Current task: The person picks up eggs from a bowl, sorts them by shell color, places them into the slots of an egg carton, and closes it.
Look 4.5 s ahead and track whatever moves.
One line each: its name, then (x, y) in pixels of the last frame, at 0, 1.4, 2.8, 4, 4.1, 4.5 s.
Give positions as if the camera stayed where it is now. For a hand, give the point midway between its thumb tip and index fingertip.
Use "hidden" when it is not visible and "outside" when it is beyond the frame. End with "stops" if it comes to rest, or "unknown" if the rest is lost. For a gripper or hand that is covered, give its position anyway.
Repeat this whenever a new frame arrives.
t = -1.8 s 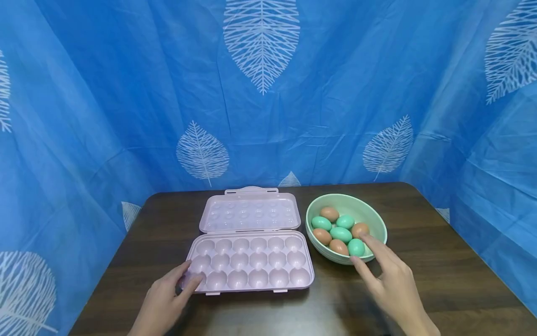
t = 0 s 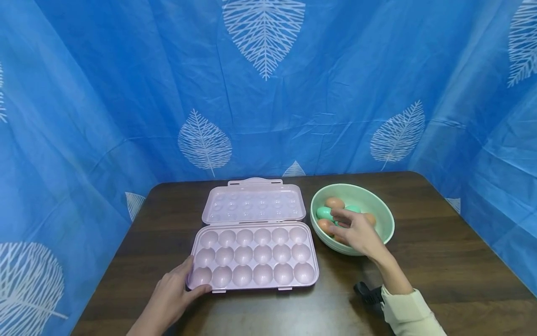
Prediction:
brown egg: (326, 225) (324, 224) (326, 209) (236, 215) (229, 217) (211, 224)
right hand: (331, 219) (326, 223) (329, 207) (238, 214) (230, 217) (212, 224)

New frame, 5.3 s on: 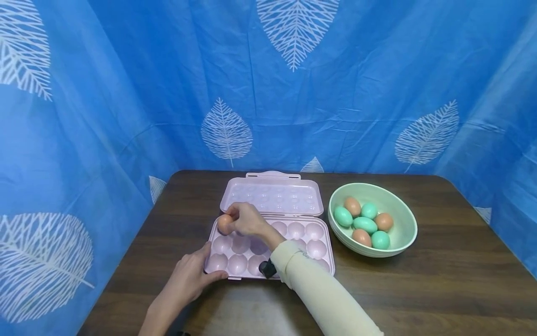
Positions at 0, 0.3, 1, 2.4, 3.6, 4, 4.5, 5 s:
brown egg: (362, 238) (362, 238) (362, 238) (362, 238) (362, 238) (362, 238) (358, 234) (350, 230)
right hand: (225, 225) (225, 225) (224, 219) (298, 212) (364, 216) (368, 222) (360, 230) (352, 230)

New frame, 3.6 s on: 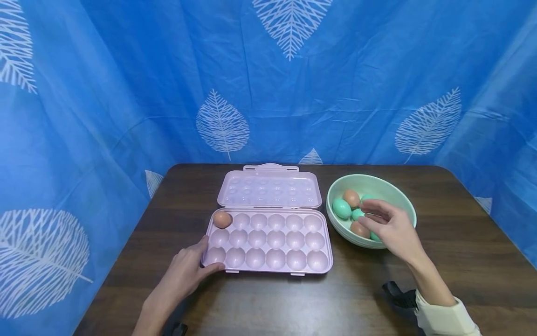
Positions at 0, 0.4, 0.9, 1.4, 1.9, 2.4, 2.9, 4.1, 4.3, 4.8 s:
brown egg: (360, 230) (360, 230) (356, 228) (348, 224) (346, 221) (350, 210) (352, 203) (313, 196) (305, 196) (292, 199)
right hand: (362, 210) (366, 215) (358, 224) (350, 223) (348, 219) (355, 208) (359, 203) (317, 196) (308, 196) (292, 201)

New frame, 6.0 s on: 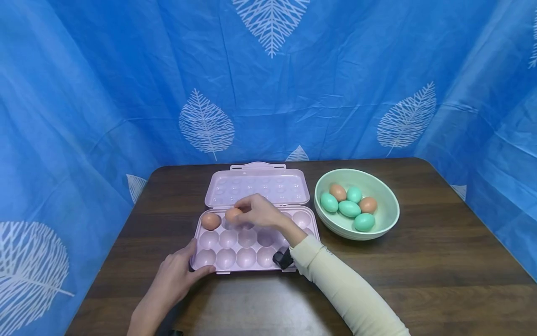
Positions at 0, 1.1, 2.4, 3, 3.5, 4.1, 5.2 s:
right hand: (232, 219) (227, 222) (225, 222) (241, 206) (262, 199) (299, 187) (340, 183)

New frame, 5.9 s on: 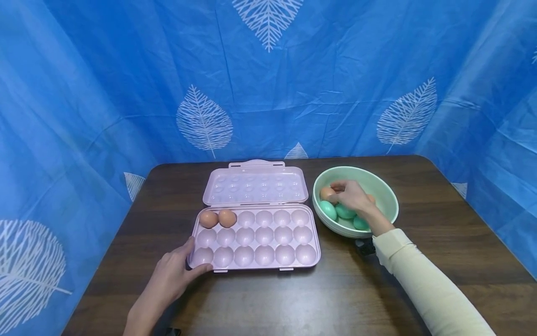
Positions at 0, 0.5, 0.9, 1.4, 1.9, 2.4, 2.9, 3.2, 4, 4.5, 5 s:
brown egg: (328, 193) (328, 194) (326, 189) (326, 184) (304, 183) (283, 189) (269, 189) (258, 190) (247, 202) (243, 212) (242, 216)
right hand: (332, 191) (331, 193) (330, 188) (329, 183) (307, 184) (286, 190) (273, 190) (262, 190) (249, 204) (245, 212) (243, 216)

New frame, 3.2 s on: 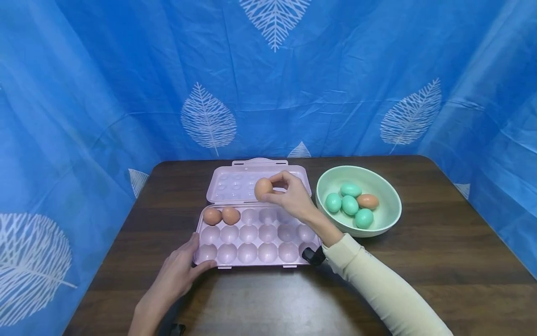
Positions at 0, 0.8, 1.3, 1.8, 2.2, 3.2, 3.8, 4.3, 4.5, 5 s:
brown egg: (263, 189) (251, 201) (247, 210) (246, 214) stops
right hand: (266, 189) (253, 203) (249, 211) (247, 215) (249, 213) (252, 209) (255, 197) (278, 192) (287, 190) (309, 186)

